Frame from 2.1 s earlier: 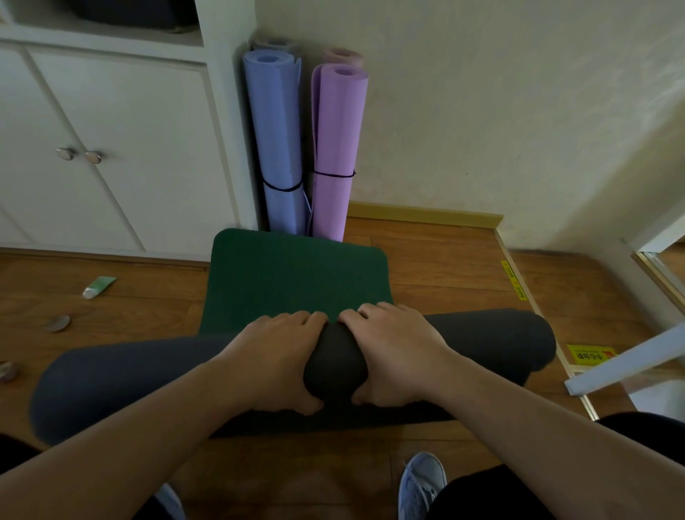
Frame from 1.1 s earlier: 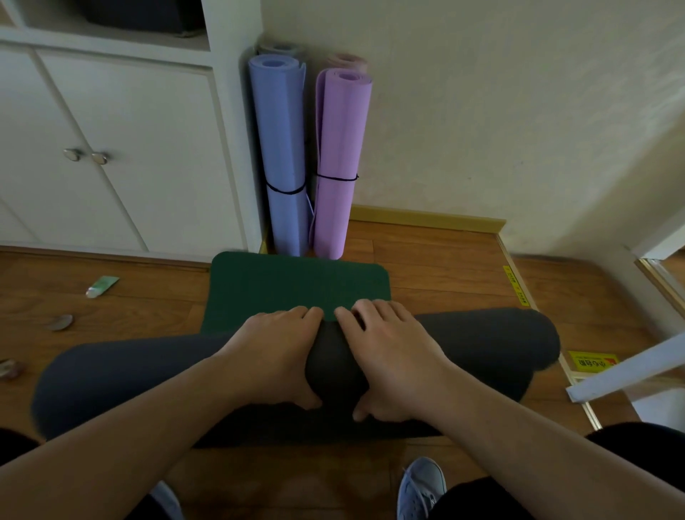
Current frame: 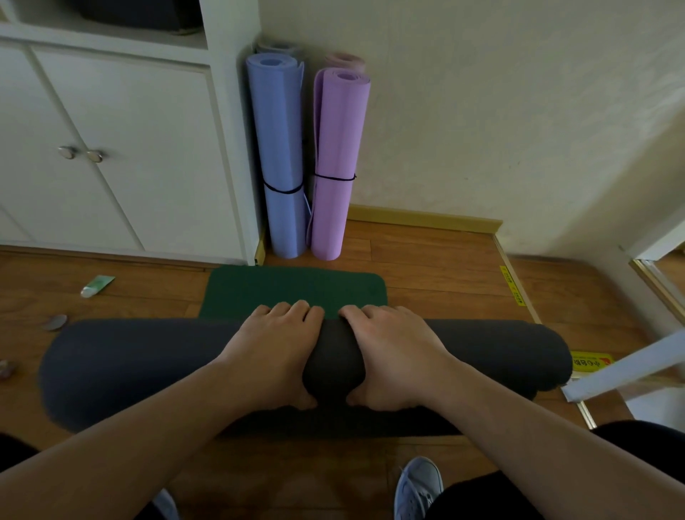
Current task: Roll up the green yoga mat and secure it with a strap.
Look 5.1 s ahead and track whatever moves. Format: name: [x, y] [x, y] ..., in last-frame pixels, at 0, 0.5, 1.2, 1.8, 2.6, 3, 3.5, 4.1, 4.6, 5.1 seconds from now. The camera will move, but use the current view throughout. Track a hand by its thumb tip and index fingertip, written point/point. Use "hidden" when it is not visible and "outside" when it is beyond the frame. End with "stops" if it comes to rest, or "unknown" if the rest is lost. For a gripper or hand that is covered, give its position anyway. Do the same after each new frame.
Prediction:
green and gray yoga mat: [332, 367] [330, 364] [329, 365] [327, 362] [321, 367] [323, 365] [320, 360] [318, 359] [319, 355] [318, 351]
left hand: [325, 398]/[331, 313] [320, 402]/[330, 304] [322, 394]/[333, 312] [316, 395]/[327, 311] [314, 401]/[324, 324] [305, 402]/[317, 308] [309, 399]/[320, 303] [317, 394]/[327, 303] [315, 385]/[324, 301] [314, 380]/[321, 297]
right hand: [341, 397]/[335, 312] [339, 390]/[330, 307] [340, 397]/[334, 311] [340, 390]/[336, 306] [340, 406]/[324, 301] [337, 394]/[332, 311] [337, 388]/[327, 304] [336, 392]/[322, 303] [342, 394]/[326, 296] [339, 390]/[322, 287]

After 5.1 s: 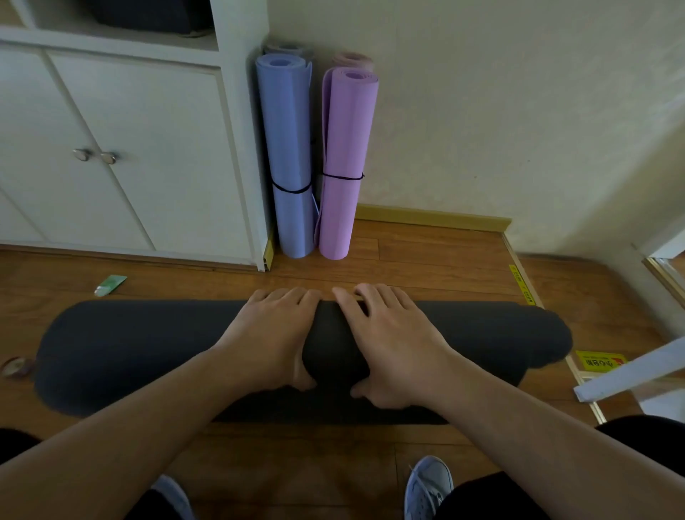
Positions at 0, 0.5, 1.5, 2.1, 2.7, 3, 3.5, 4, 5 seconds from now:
left hand: [327, 378]/[332, 296] [324, 384]/[336, 299] [326, 382]/[329, 302] [327, 385]/[326, 305] [320, 390]/[325, 312] [333, 383]/[333, 293] [325, 391]/[331, 308] [322, 393]/[334, 300] [325, 386]/[333, 298]
right hand: [351, 388]/[334, 286] [345, 389]/[340, 310] [351, 383]/[334, 294] [354, 389]/[338, 300] [343, 400]/[329, 292] [344, 379]/[331, 290] [350, 400]/[326, 292] [348, 388]/[336, 299] [344, 386]/[330, 295]

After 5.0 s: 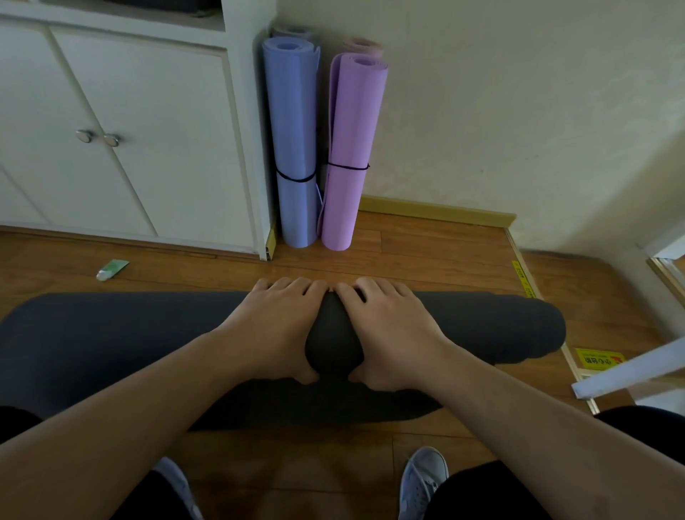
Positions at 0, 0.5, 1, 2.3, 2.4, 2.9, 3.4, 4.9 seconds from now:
left hand: [326, 374]/[336, 287] [323, 376]/[330, 294] [323, 382]/[340, 289] [325, 396]/[337, 279] [320, 393]/[335, 284] [326, 376]/[327, 296] [325, 379]/[333, 292] [313, 382]/[320, 293]
right hand: [346, 375]/[333, 284] [352, 382]/[333, 279] [346, 377]/[337, 293] [349, 377]/[340, 294] [349, 384]/[343, 300] [347, 380]/[333, 288] [345, 375]/[335, 276] [352, 377]/[340, 285]

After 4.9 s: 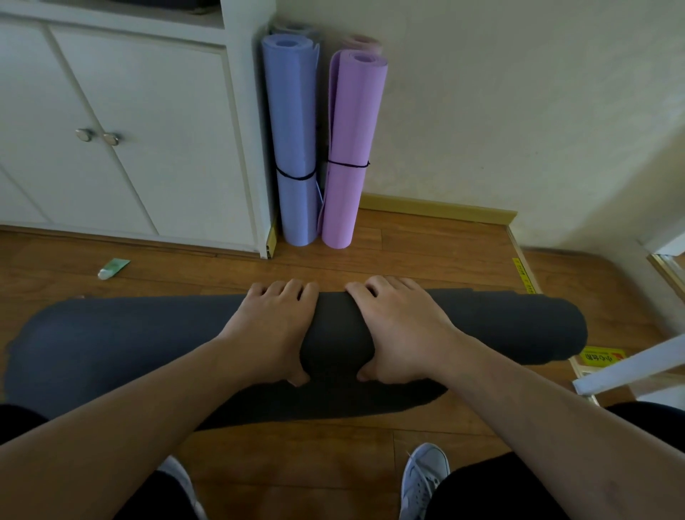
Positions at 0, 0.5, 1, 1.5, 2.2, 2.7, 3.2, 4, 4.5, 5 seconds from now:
green and gray yoga mat: [334, 343] [334, 339] [332, 333] [335, 335] [336, 333] [331, 326] [337, 314] [364, 220] [336, 265] [345, 262]
left hand: [314, 379]/[321, 291] [328, 387]/[338, 278] [329, 367]/[336, 277] [324, 374]/[339, 281] [327, 383]/[339, 274] [336, 367]/[334, 284] [342, 354]/[337, 266] [375, 287]/[328, 214] [329, 298]/[322, 204] [339, 281]/[334, 180]
right hand: [353, 374]/[342, 283] [350, 376]/[341, 286] [349, 377]/[331, 266] [343, 378]/[340, 286] [347, 377]/[341, 283] [359, 371]/[329, 273] [352, 345]/[337, 266] [352, 217]/[404, 174] [341, 318]/[354, 241] [326, 285]/[364, 197]

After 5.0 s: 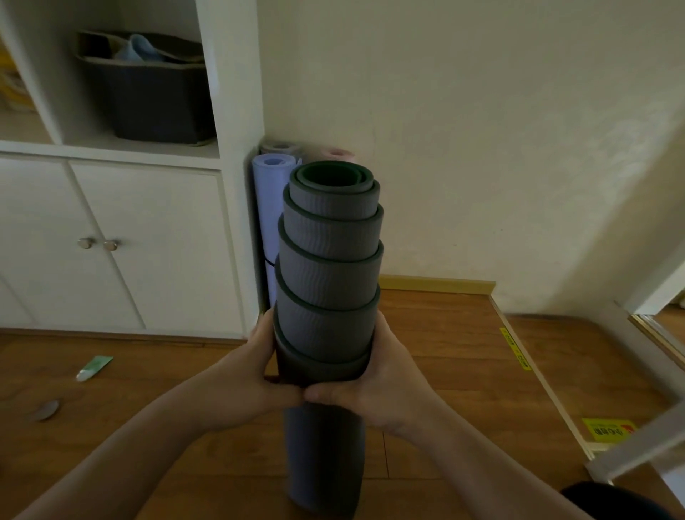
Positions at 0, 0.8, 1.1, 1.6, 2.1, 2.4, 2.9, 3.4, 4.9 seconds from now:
green and gray yoga mat: [323, 373] [329, 397] [330, 419] [328, 425] [339, 425] [348, 426] [363, 402] [348, 393] [408, 407]
left hand: [318, 394]/[310, 296] [401, 223]/[368, 258] [373, 267]/[359, 293] [373, 278]/[368, 285] [382, 290]/[381, 267] [394, 312]/[392, 307] [406, 315]/[381, 317] [404, 337]/[386, 278] [432, 405]/[448, 300]
right hand: [305, 400]/[339, 307] [312, 416]/[335, 332] [316, 428]/[336, 342] [351, 420]/[346, 343] [369, 403]/[359, 365] [385, 392]/[387, 377] [401, 358]/[416, 332] [382, 336]/[385, 284] [434, 321]/[428, 286]

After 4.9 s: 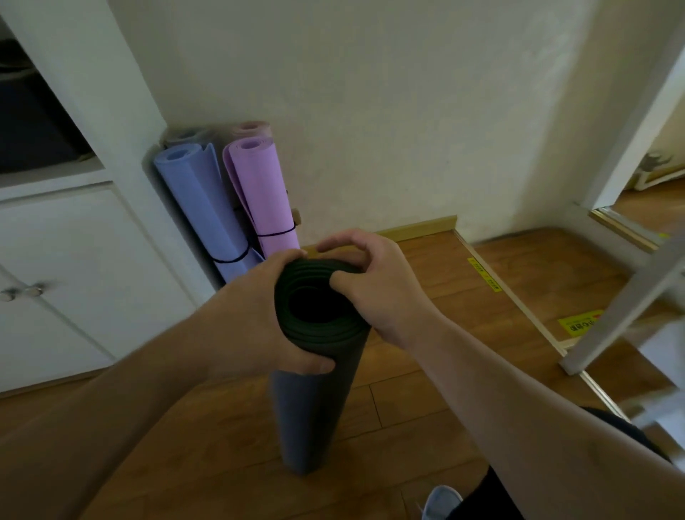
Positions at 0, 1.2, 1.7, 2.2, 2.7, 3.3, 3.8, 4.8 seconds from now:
green and gray yoga mat: [314, 381] [569, 453] [556, 432] [386, 369] [139, 396] [158, 419] [164, 408] [199, 410]
black strap: hidden outside outside [552, 383] [243, 327] [151, 496] stops
left hand: [333, 373]/[327, 264] [614, 466]/[592, 385] [603, 446]/[582, 367] [445, 318]/[396, 245] [186, 342]/[151, 261] [222, 373]/[186, 287] [272, 391]/[236, 307] [230, 429]/[220, 360]
right hand: [338, 285]/[322, 251] [632, 513]/[620, 501] outside [508, 340]/[526, 362] [301, 317]/[298, 330] [237, 330]/[220, 318] [248, 350]/[225, 325] [307, 317]/[279, 307]

